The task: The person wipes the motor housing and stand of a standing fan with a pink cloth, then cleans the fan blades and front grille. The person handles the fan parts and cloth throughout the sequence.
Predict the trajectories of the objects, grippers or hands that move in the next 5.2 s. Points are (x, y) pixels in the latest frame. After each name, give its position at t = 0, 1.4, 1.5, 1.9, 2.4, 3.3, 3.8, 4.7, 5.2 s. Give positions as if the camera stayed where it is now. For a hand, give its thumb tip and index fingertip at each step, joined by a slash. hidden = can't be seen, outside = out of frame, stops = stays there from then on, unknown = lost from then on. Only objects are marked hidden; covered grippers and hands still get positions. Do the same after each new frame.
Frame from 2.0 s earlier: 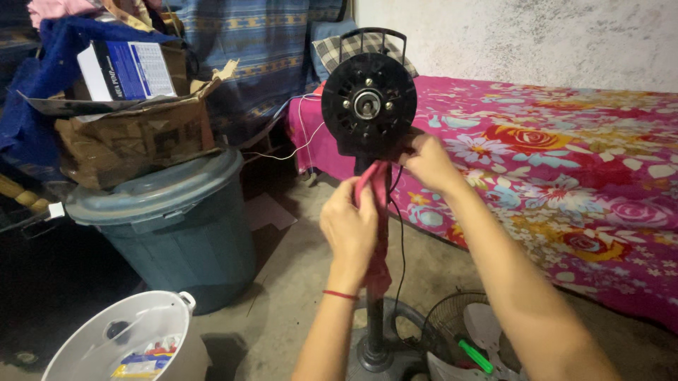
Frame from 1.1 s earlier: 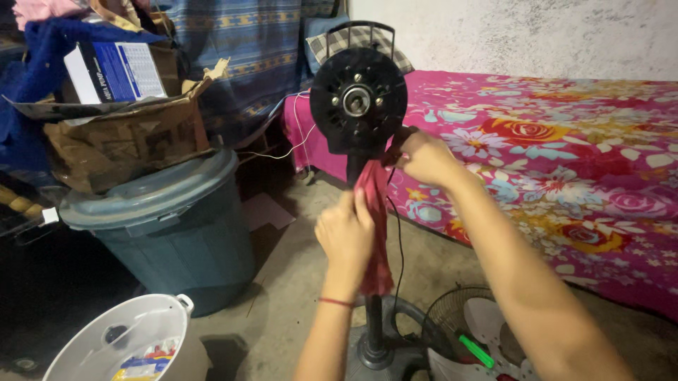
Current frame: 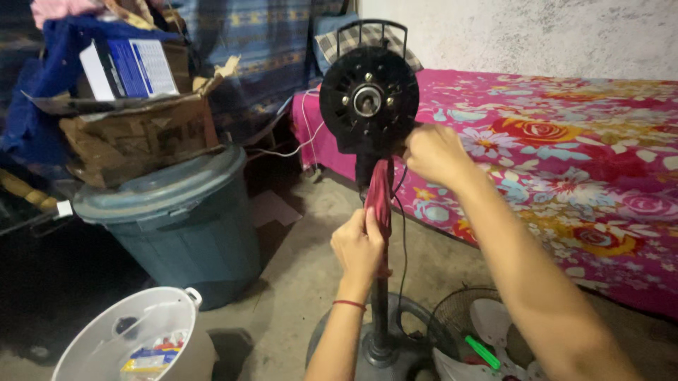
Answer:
pink cloth: (379, 199) (334, 233) (334, 236) (337, 261) (360, 208) (360, 220) (360, 206) (370, 310) (360, 252)
black standing fan: (370, 129) (351, 141) (346, 142) (375, 129) stops
left hand: (371, 211)/(370, 224) (336, 185)/(340, 183) (339, 188)/(340, 181) (349, 205)/(352, 205) (344, 174)/(348, 166) (361, 160)/(358, 160) (353, 157)/(356, 159) (357, 183)/(358, 191) (361, 218)/(364, 215)
right hand: (409, 154)/(409, 151) (364, 168)/(378, 129) (366, 170)/(374, 131) (408, 173)/(414, 147) (371, 218)/(364, 196) (372, 201)/(366, 183) (368, 197)/(361, 190) (376, 257)/(373, 253) (389, 210)/(377, 203)

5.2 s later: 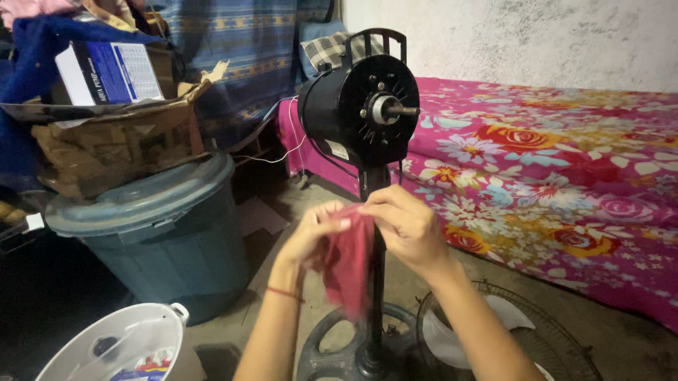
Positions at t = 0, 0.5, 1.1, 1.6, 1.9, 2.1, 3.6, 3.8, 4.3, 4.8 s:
pink cloth: (347, 256) (340, 231) (351, 210) (351, 220) (349, 219) (351, 218) (352, 223) (347, 225) (356, 216) (350, 219)
left hand: (349, 221)/(351, 218) (336, 187)/(335, 191) (349, 160)/(352, 164) (348, 161)/(347, 164) (349, 162)/(350, 164) (356, 159)/(358, 157) (357, 161)/(358, 164) stops
right hand: (376, 213)/(364, 206) (371, 206)/(368, 199) (358, 204)/(359, 200) (362, 197)/(364, 192) (368, 195)/(368, 190) (375, 207)/(374, 202) (364, 179)/(364, 176) (361, 183)/(363, 182) (372, 221)/(372, 218) (361, 188)/(361, 184)

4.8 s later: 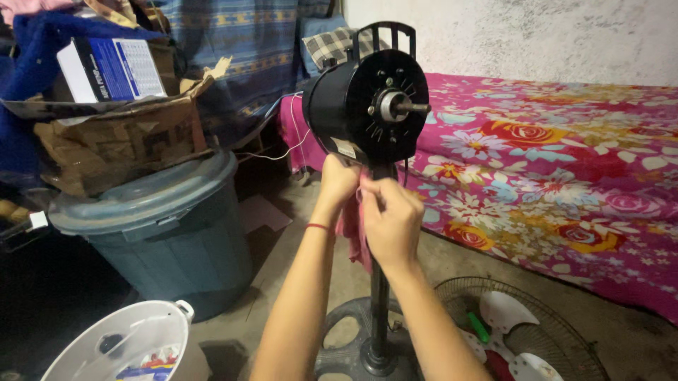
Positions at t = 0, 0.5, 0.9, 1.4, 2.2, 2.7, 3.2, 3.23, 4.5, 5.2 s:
pink cloth: (355, 220) (359, 218) (355, 219) (356, 227) (361, 211) (354, 200) (353, 187) (352, 188) (366, 226) (361, 193)
left hand: (357, 165)/(360, 166) (359, 169)/(362, 171) (356, 169)/(358, 173) (363, 168)/(352, 166) (357, 170)/(351, 178) (350, 166)/(348, 173) (336, 158)/(336, 166) (332, 157)/(333, 164) (359, 191)/(356, 174) (391, 190)/(336, 157)
right hand: (366, 189)/(366, 185) (380, 223)/(380, 219) (368, 215)/(368, 212) (368, 186)/(368, 185) (366, 201)/(368, 198) (350, 199)/(353, 202) (357, 202)/(355, 199) (357, 203)/(356, 198) (376, 235)/(383, 220) (385, 209)/(400, 175)

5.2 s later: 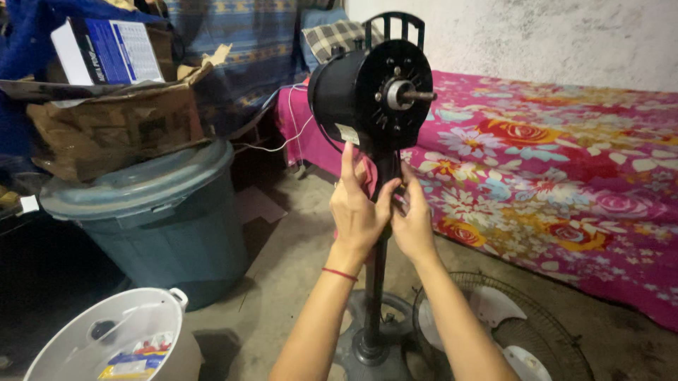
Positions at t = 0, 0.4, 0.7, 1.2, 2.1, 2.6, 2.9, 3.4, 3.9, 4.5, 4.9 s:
pink cloth: (367, 182) (371, 199) (371, 219) (367, 225) (370, 280) (390, 274) (404, 293) (378, 186) (385, 238) (381, 265) (382, 271)
left hand: (397, 180)/(344, 144) (394, 190)/(358, 171) (371, 212)/(349, 190) (361, 176)/(325, 151) (370, 248)/(380, 211) (366, 252)/(373, 227) (376, 237)/(351, 214) (376, 200)/(370, 190) (366, 182)/(360, 170) (376, 189)/(366, 181) (369, 174)/(364, 172)
right hand: (388, 200)/(404, 166) (386, 201)/(405, 169) (383, 209)/(398, 176) (381, 209)/(385, 190) (408, 233)/(410, 215) (427, 243)/(415, 232) (441, 251)/(421, 231) (387, 179)/(393, 157) (369, 250)/(380, 207) (388, 220)/(381, 202) (384, 230)/(378, 203)

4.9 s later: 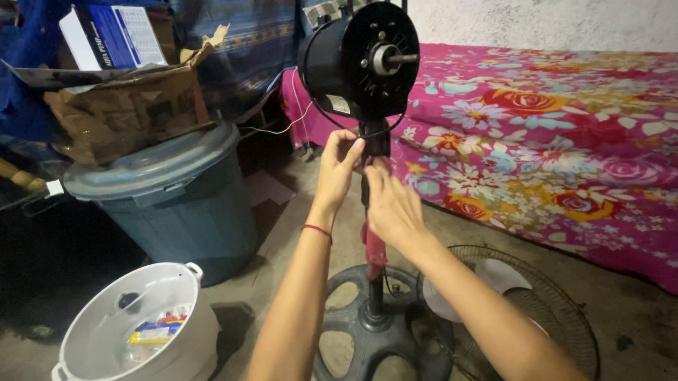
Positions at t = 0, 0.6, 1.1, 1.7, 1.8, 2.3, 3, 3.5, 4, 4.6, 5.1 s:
pink cloth: (375, 235) (376, 218) (400, 228) (363, 210) (367, 215) (406, 251) (391, 226) (365, 211) (368, 207) (369, 211) (391, 197)
right hand: (377, 197)/(370, 171) (378, 183)/(372, 178) (417, 193)/(424, 180) (373, 182)/(370, 159) (379, 178)/(373, 161) (403, 206)/(400, 201) (400, 165)/(395, 174) (348, 194)/(366, 160) (366, 174)/(365, 158) (361, 170)/(364, 156) (397, 192)/(394, 181)

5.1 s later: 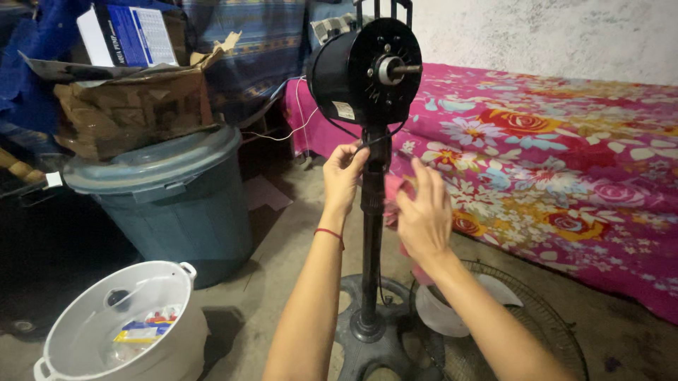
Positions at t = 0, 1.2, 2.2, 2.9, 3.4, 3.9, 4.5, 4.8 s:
pink cloth: (396, 206) (397, 227) (392, 207) (382, 190) (421, 234) (390, 254) (338, 203) (366, 204)
black standing fan: (372, 102) (374, 103) (375, 108) (371, 111) (374, 108) (374, 108) (374, 108) (368, 125)
left hand: (364, 151)/(359, 155) (376, 161)/(364, 163) (365, 173)/(364, 163) (348, 175)/(371, 173) (364, 220)/(361, 213) (372, 258)/(379, 256) (336, 188)/(332, 182) (389, 206)/(363, 196)
right hand: (403, 202)/(400, 191) (390, 181)/(391, 174) (386, 156)/(384, 154) (356, 185)/(384, 167) (415, 200)/(420, 199) (416, 225)/(403, 205) (414, 161)/(399, 160) (393, 191)/(389, 187)

